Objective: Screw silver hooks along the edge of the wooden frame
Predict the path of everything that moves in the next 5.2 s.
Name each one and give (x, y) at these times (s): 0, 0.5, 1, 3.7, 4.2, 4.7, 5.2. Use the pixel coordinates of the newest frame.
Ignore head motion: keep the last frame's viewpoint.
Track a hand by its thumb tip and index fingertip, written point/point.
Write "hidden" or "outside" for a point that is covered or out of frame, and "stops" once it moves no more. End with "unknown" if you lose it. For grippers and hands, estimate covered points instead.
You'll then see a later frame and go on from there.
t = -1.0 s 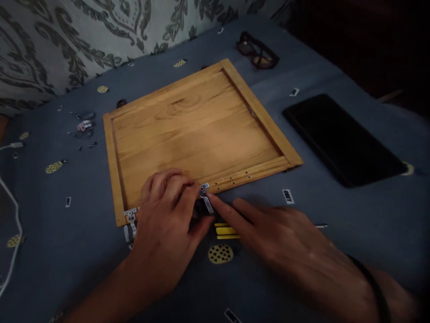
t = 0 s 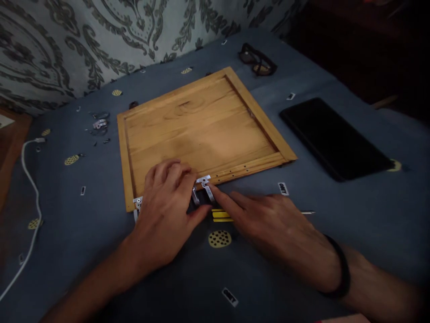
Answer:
yellow and black screwdriver: (229, 216) (229, 216) (229, 216) (316, 215) (310, 226) (297, 225) (294, 225)
left hand: (200, 197)/(202, 180) (203, 196)/(202, 184) (204, 195)/(203, 185) (212, 200)/(207, 184) (209, 199)/(207, 184) stops
right hand: (241, 204)/(207, 185) (237, 204)/(206, 185) (237, 205)/(206, 185) (268, 198)/(244, 185) (257, 204)/(240, 205) (245, 205)/(236, 209) (241, 199)/(233, 212)

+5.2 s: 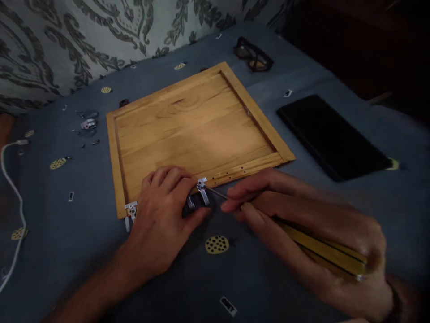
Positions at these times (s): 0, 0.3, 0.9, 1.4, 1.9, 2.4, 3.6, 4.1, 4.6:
yellow and black screwdriver: (297, 236) (296, 238) (296, 244) (285, 237) (288, 249) (291, 264) (293, 257) stops
left hand: (204, 202)/(202, 187) (203, 201)/(203, 189) (184, 195)/(178, 180) (77, 168)/(86, 162) (82, 152)/(82, 146) (89, 150)/(80, 145) (198, 180)/(193, 184) (201, 180)/(194, 180) (200, 178)/(194, 179)
right hand: (239, 206)/(230, 222) (242, 207)/(236, 229) (240, 206)/(236, 234) (232, 210)/(225, 222) unknown

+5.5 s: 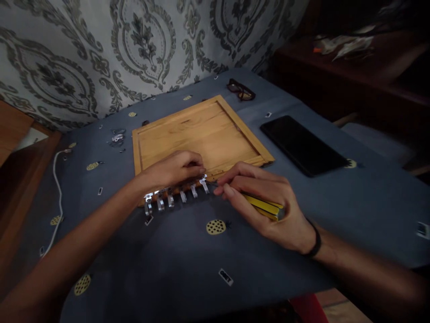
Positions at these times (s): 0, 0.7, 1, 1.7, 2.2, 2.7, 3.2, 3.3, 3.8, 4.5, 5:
left hand: (207, 171)/(201, 176) (103, 157)/(108, 154) (107, 161)/(102, 158) (104, 167)/(105, 167) (105, 169)/(110, 167) (109, 166)/(113, 166) (198, 176)/(201, 171) (201, 177)/(204, 171) (204, 176)/(207, 167) stops
right hand: (223, 186)/(221, 202) (220, 187)/(220, 200) (222, 189)/(218, 199) (217, 187)/(216, 200) (217, 188)/(218, 203) (221, 186)/(221, 203) (225, 185)/(224, 203) (226, 186)/(224, 202) (229, 186)/(232, 204) (230, 185)/(233, 203) (228, 189)/(229, 203)

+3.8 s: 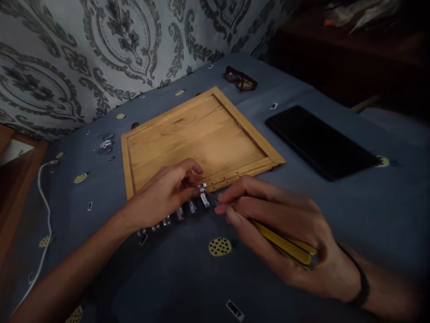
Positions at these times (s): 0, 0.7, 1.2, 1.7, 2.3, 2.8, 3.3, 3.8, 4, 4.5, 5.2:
yellow and black screwdriver: (269, 235) (269, 236) (265, 238) (263, 243) (260, 247) (261, 246) (261, 244) (261, 243) (260, 242) (258, 237) (229, 190)
left hand: (200, 189)/(204, 177) (200, 188)/(205, 175) (201, 187)/(204, 176) (200, 185)/(206, 174) (201, 187)/(206, 176) (196, 187)/(192, 180) (211, 213)/(195, 186) (206, 207)/(199, 189) (206, 207)/(199, 191) (209, 207)/(197, 198) (209, 208)/(196, 198)

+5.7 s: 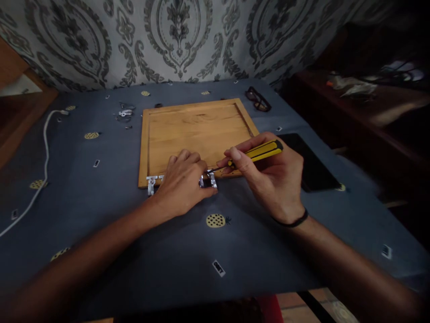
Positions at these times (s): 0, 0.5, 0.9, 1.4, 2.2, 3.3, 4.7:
yellow and black screwdriver: (250, 156) (262, 152) (252, 154) (271, 151) (273, 154) (231, 139) (236, 148)
right hand: (221, 155)/(237, 155) (236, 145)/(248, 152) (224, 152)/(238, 153) (242, 142)/(252, 151) (251, 146)/(256, 152) (218, 145)/(217, 145) (214, 161)/(228, 154)

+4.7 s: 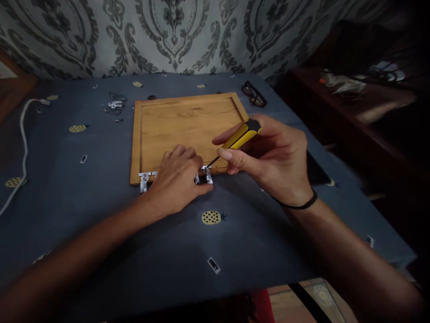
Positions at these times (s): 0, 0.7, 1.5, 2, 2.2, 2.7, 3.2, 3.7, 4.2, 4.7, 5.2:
yellow and black screwdriver: (235, 141) (237, 137) (245, 136) (239, 140) (241, 142) (259, 131) (243, 140) (239, 141) (239, 144) (273, 132) (226, 226)
right hand: (212, 156)/(226, 148) (221, 150)/(225, 134) (226, 139)/(236, 143) (221, 146)/(228, 141) (220, 148)/(237, 139) (239, 133)/(265, 137) (225, 139)/(252, 144) (228, 139)/(230, 137) (225, 143)/(236, 142) (254, 127)/(264, 138) (236, 223)/(209, 217)

